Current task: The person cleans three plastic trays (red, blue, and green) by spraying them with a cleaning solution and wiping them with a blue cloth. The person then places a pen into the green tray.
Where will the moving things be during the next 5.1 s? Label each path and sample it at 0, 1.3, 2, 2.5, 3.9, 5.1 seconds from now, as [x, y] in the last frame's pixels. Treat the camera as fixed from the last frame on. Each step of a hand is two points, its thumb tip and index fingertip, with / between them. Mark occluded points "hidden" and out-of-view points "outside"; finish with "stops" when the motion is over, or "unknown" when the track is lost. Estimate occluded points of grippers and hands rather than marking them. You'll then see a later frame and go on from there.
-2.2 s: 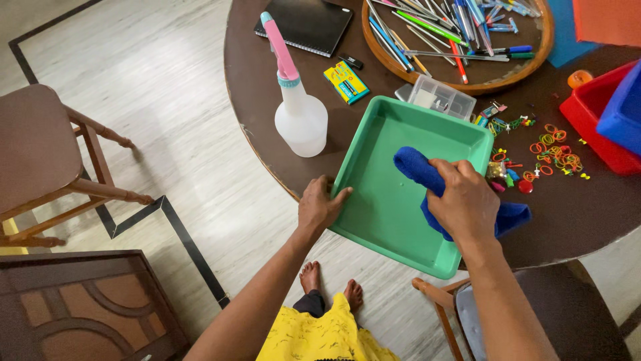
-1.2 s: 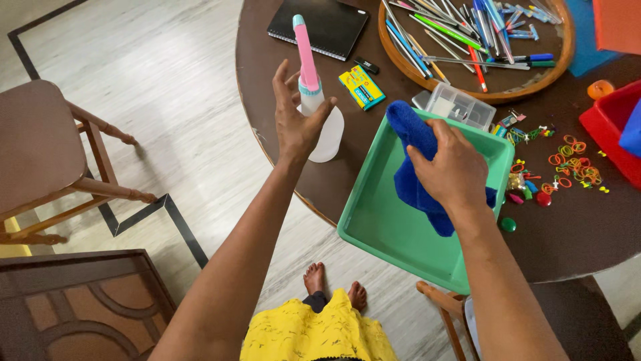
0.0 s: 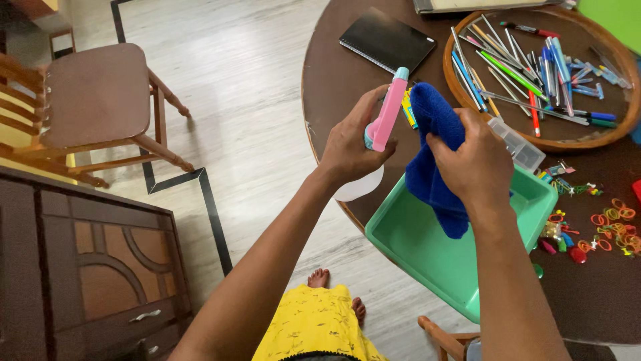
spray bottle with pink trigger head: [371, 150] [284, 90] [285, 50] [273, 4] outside [134, 20]
blue cloth: [433, 160] [347, 88] [330, 40] [312, 3] outside [163, 3]
left hand: [394, 144]/[387, 88] [286, 78]/[284, 22] [285, 27]/outside outside outside outside
right hand: [429, 135]/[452, 114] [317, 47]/[337, 40] outside outside outside outside

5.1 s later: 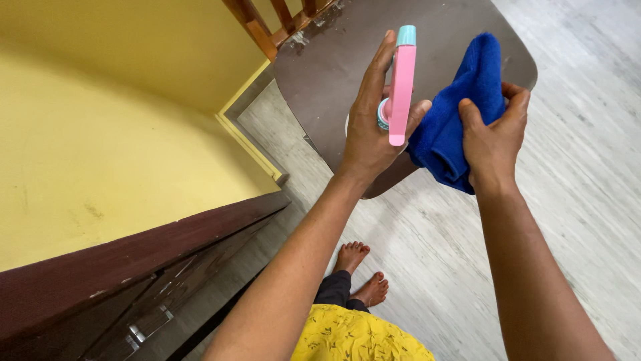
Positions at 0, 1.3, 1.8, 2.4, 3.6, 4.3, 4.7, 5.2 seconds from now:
spray bottle with pink trigger head: [386, 115] [383, 99] [367, 99] [367, 99] [367, 99] hidden hidden hidden
blue cloth: [459, 118] [423, 139] [400, 123] stops
left hand: [430, 104]/[392, 43] [420, 92]/[369, 24] [399, 112]/[340, 47] [408, 139]/[390, 100] outside outside outside outside
right hand: [465, 101]/[497, 86] [420, 113]/[439, 86] [445, 110]/[457, 99] [509, 106]/[509, 92] outside outside outside outside

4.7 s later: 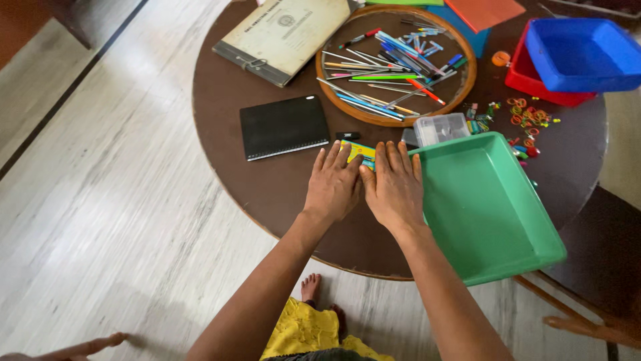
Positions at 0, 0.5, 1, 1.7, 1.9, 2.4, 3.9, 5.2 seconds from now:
long clear gray pen: [413, 95] [413, 95] [413, 95] [413, 95] [413, 95] [413, 95] [413, 95] [398, 93]
left hand: [358, 178]/[359, 156] [415, 191]/[420, 174] [498, 210]/[498, 189] [545, 191]/[532, 169] [548, 183]/[531, 161] [538, 165]/[518, 147] [418, 118]/[408, 104] [396, 104]/[395, 85]
right hand: [363, 168]/[382, 144] [427, 185]/[447, 169] [513, 196]/[533, 178] [558, 175]/[567, 152] [551, 166]/[558, 144] [535, 144]/[530, 124] [436, 107]/[431, 87] [412, 88]/[407, 83]

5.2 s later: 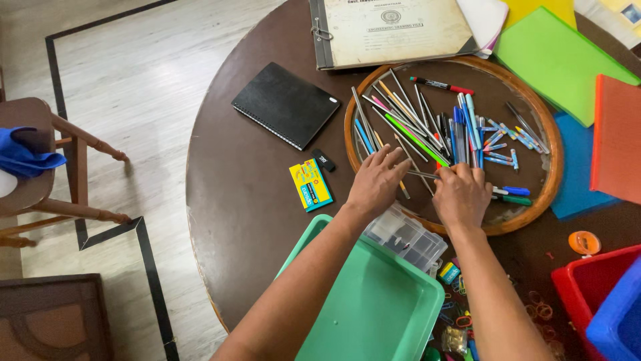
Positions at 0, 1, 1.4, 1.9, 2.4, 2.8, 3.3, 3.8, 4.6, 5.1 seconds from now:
green plastic tray: [351, 301] [362, 313] [367, 309] [339, 294] [306, 224] [335, 186] [358, 175] [365, 170] [343, 169] [363, 161]
long clear gray pen: [425, 175] [322, 249] [266, 346] [300, 243] [289, 171] [298, 142] [312, 140] [316, 136] [294, 139] [309, 133]
gray patterned pencil: [413, 162] [413, 162] [413, 162] [413, 162] [413, 162] [413, 162] [413, 162] [413, 162] [415, 153] [431, 145]
left hand: [391, 180]/[408, 160] [289, 280]/[289, 277] [276, 281]/[272, 255] [285, 239]/[289, 224] [271, 155]/[278, 141] [289, 116]/[295, 102] [302, 114]/[302, 98] [305, 111]/[301, 105] [282, 110]/[278, 105] [300, 102]/[295, 97]
right hand: [437, 183]/[437, 174] [300, 291]/[298, 287] [295, 296]/[287, 293] [308, 249]/[302, 242] [332, 181]/[331, 173] [346, 150]/[347, 144] [355, 150]/[356, 145] [354, 151]/[356, 146] [417, 160]/[421, 154] [432, 153]/[436, 150]

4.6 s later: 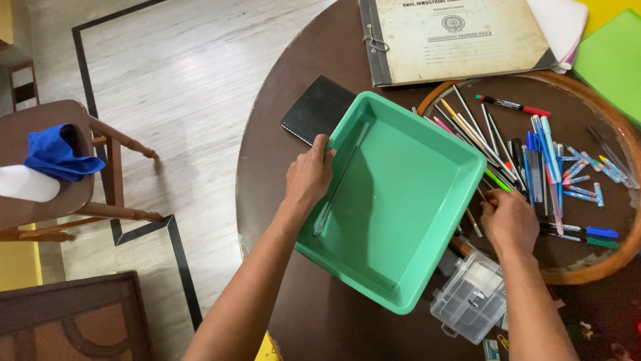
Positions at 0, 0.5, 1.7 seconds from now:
green plastic tray: [389, 201] [410, 194] [417, 213]
long clear gray pen: [342, 178] [359, 172] [366, 188]
gray patterned pencil: [483, 196] [503, 189] [360, 271]
left hand: [332, 151]/[326, 143] [353, 142]/[346, 133] [361, 160]/[350, 163]
right hand: [485, 204]/[488, 196] [504, 198]/[507, 193] [380, 270]/[378, 253]

